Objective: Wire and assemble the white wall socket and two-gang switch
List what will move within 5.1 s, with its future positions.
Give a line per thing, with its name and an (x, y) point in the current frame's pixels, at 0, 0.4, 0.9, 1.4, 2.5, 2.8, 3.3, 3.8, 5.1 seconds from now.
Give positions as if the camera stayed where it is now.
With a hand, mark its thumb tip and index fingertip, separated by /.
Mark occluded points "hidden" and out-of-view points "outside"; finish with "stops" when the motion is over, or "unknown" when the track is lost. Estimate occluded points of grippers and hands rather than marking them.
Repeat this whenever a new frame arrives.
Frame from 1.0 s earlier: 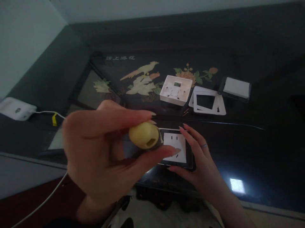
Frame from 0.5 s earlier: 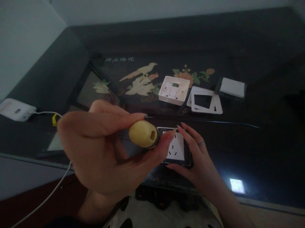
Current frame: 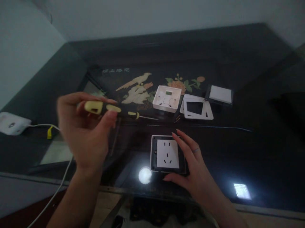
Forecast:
yellow and black screwdriver: (117, 111) (143, 115) (151, 119) stops
white square cover frame: (198, 108) (198, 108) (198, 108) (198, 108) (201, 107) (214, 107) (207, 121) (198, 136) (194, 133)
white square cover frame: (193, 106) (193, 106) (193, 106) (193, 106) (193, 106) (193, 106) (193, 106) (193, 106) (198, 116)
left hand: (117, 109)/(101, 98) (138, 116)/(130, 111) (146, 124)/(147, 120) (147, 125)/(149, 118) (149, 130)/(157, 127) (151, 131)/(158, 127) (152, 134)/(159, 128) (153, 134)/(160, 130) (153, 133)/(157, 119)
right hand: (162, 174)/(173, 135) (164, 170)/(175, 133) (201, 146)/(197, 128) (199, 122)/(197, 111) (211, 114)/(206, 114) (227, 110)/(225, 111) (222, 118)/(220, 116) (207, 133)/(207, 128) (224, 115)/(219, 121)

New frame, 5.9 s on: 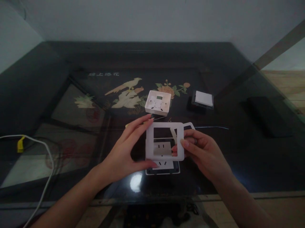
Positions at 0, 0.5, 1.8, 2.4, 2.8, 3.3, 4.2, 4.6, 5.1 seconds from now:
white square cover frame: (165, 141) (165, 154) (162, 156) stops
left hand: (158, 160)/(155, 121) (157, 178)/(153, 133) (154, 173)/(154, 138) (155, 173)/(156, 138) (157, 178)/(155, 138) (156, 177)/(153, 138) (158, 180)/(155, 138) (158, 182)/(154, 138) (155, 171)/(155, 139)
right hand: (180, 140)/(178, 137) (178, 167)/(182, 130) (171, 171)/(168, 137) (170, 170)/(167, 136) (171, 171)/(167, 137) (171, 170)/(167, 136) (170, 174)/(166, 141) (169, 174)/(166, 138) (171, 168)/(166, 135)

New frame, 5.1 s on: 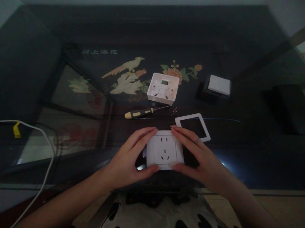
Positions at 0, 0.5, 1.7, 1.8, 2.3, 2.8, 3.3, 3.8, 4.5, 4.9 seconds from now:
five-hole wall socket in its box: (165, 150) (165, 150) (161, 148) (161, 147) (259, 101) (246, 91) (231, 87) (229, 85) (225, 82) (229, 82)
white square cover frame: (165, 150) (165, 150) (161, 148) (161, 147) (262, 100) (248, 89) (233, 85) (230, 83) (226, 80) (232, 80)
white two-gang switch with dark base: (219, 85) (219, 85) (219, 85) (219, 85) (219, 85) (208, 82) (132, 68) (127, 84) (132, 88) (129, 87)
left hand: (157, 165)/(158, 131) (157, 164)/(158, 131) (147, 159)/(155, 133) (147, 159)/(156, 132) (215, 86)/(231, 56) (210, 83)/(212, 73) (143, 79)/(137, 59) (135, 93)/(132, 75) (137, 100)/(136, 79) (144, 91)/(145, 71)
right hand: (173, 162)/(171, 128) (171, 163)/(168, 129) (168, 175)/(163, 133) (166, 176)/(162, 133) (240, 118)/(277, 80) (247, 90)/(252, 78) (236, 87)/(238, 76) unknown

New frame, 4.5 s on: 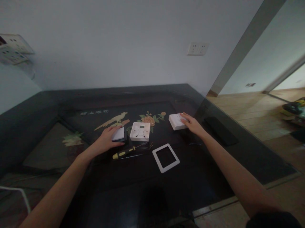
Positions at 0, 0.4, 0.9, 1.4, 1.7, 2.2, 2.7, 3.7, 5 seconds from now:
yellow and black screwdriver: (129, 151) (129, 151) (129, 151) (129, 151) (129, 151) (129, 151) (129, 151) (129, 151) (139, 131)
white two-gang switch with dark base: (119, 134) (117, 134) (117, 134) (117, 134) (117, 134) (117, 134) (117, 134) (118, 134) (119, 147)
white open mounting box: (140, 131) (140, 131) (143, 131) (143, 168) (143, 168) (144, 173) (142, 167) (152, 170) (152, 170)
left hand: (123, 142)/(122, 127) (128, 135)/(128, 122) (139, 145)/(135, 118) (140, 194)/(135, 151) (141, 197)/(134, 152) (138, 205)/(136, 158) (136, 186)/(136, 154) (113, 138)/(112, 133) (127, 161)/(111, 133)
right hand: (180, 118)/(179, 114) (159, 127)/(158, 118) (147, 144)/(145, 121) (152, 190)/(147, 148) (154, 188)/(148, 149) (159, 195)/(148, 158) (167, 167)/(155, 151) (120, 130)/(120, 128) (144, 130)/(138, 130)

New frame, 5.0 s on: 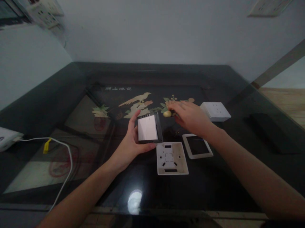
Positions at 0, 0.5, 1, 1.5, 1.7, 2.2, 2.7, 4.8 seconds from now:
yellow and black screwdriver: (169, 114) (220, 129) (230, 133) (224, 151) (224, 153) (219, 152) (219, 147) (219, 143)
white two-gang switch with dark base: (149, 128) (161, 146) (169, 155) (170, 157) (170, 156) (171, 158) (168, 151) (164, 149)
left hand: (157, 144)/(139, 111) (164, 164)/(153, 123) (167, 172)/(164, 138) (167, 174)/(164, 140) (169, 174)/(167, 137) (171, 173)/(172, 141) (169, 162)/(170, 136) (169, 165)/(171, 137)
right hand: (175, 115)/(168, 113) (218, 128)/(235, 116) (224, 134)/(249, 122) (220, 151)/(242, 142) (218, 153)/(241, 144) (217, 153)/(235, 144) (218, 145)/(237, 139) (216, 141)/(238, 136)

